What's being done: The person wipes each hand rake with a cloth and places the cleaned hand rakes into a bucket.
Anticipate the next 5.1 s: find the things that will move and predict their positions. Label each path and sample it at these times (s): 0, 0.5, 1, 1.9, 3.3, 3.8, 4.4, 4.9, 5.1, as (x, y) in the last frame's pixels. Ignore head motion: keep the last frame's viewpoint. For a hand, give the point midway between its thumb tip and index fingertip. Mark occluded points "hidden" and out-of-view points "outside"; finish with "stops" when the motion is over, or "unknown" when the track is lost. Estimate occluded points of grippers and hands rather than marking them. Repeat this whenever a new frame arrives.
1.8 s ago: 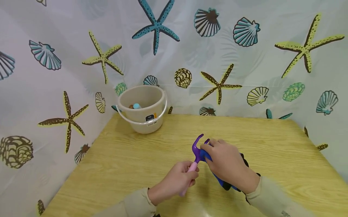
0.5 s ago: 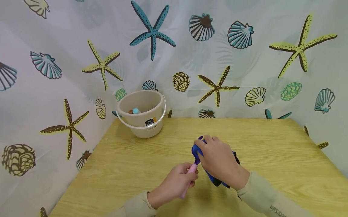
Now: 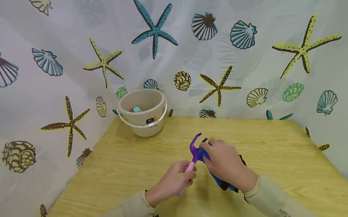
blue cloth with black trim: (217, 168) (221, 160) (221, 159) (220, 171) (220, 147) (211, 153) (218, 139) (218, 137) (212, 156)
right hand: (201, 150) (203, 148) (203, 146) (204, 155) (204, 139) (191, 144) (200, 135) (200, 133) (195, 146)

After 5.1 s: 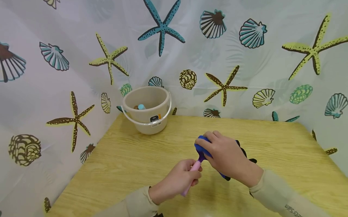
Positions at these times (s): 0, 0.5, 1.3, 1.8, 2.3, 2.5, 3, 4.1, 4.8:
purple hand rake with pink handle: (198, 162) (201, 166) (195, 158) (195, 158) (192, 160) (191, 163) (191, 164) (200, 164) (197, 161)
blue cloth with black trim: (217, 156) (217, 165) (234, 171) (228, 156) (212, 162) (209, 162) (209, 163) (222, 152) (217, 163)
left hand: (202, 169) (203, 173) (196, 159) (197, 161) (196, 161) (196, 162) (195, 163) (200, 167) (200, 163)
right hand: (200, 146) (200, 151) (213, 155) (213, 135) (197, 149) (196, 152) (194, 150) (206, 134) (204, 148)

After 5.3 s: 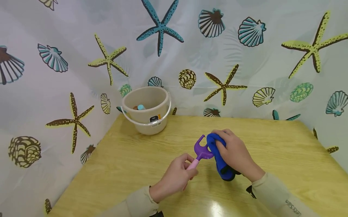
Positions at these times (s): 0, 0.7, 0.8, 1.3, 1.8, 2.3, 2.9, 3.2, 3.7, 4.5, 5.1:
purple hand rake with pink handle: (196, 161) (196, 160) (196, 160) (196, 161) (193, 163) (195, 165) (198, 166) (196, 166) (199, 162) (194, 165) (202, 168)
blue cloth with black trim: (221, 157) (221, 154) (222, 154) (225, 149) (210, 163) (212, 164) (220, 166) (215, 169) (225, 173) (210, 163) (218, 162)
left hand: (198, 164) (198, 164) (198, 165) (197, 166) (197, 164) (198, 167) (198, 169) (197, 167) (201, 166) (196, 165) (201, 171)
right hand: (212, 136) (209, 133) (210, 132) (210, 130) (197, 151) (199, 150) (203, 149) (201, 155) (209, 153) (196, 151) (196, 149)

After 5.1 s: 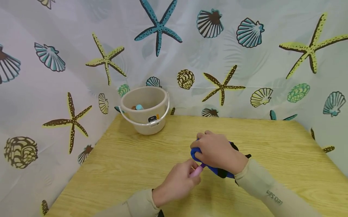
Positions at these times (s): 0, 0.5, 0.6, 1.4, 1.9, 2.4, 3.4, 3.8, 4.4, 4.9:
purple hand rake with pink handle: (200, 168) (201, 169) (201, 169) (201, 167) (198, 166) (195, 163) (193, 156) (194, 163) (200, 166) (194, 163)
blue cloth with black trim: (216, 162) (221, 152) (223, 154) (224, 154) (221, 162) (215, 155) (214, 152) (214, 157) (216, 158) (221, 152)
left hand: (199, 171) (200, 172) (201, 171) (201, 170) (199, 169) (198, 164) (196, 161) (197, 166) (200, 169) (195, 166)
right hand: (194, 149) (203, 137) (203, 137) (211, 134) (206, 146) (201, 152) (204, 140) (195, 151) (196, 154) (207, 130)

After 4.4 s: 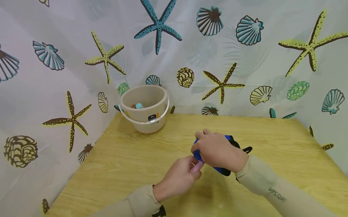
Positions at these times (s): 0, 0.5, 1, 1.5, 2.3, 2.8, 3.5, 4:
purple hand rake with pink handle: (200, 164) (194, 161) (194, 157) (193, 154) (171, 124) (147, 84) (147, 101) (149, 103)
blue cloth with black trim: (216, 156) (221, 150) (208, 156) (213, 147) (228, 151) (228, 164) (237, 174) (237, 163)
left hand: (201, 166) (196, 164) (196, 160) (195, 157) (173, 128) (148, 92) (151, 101) (156, 102)
right hand: (197, 152) (207, 129) (199, 144) (208, 127) (221, 127) (215, 139) (225, 152) (222, 138)

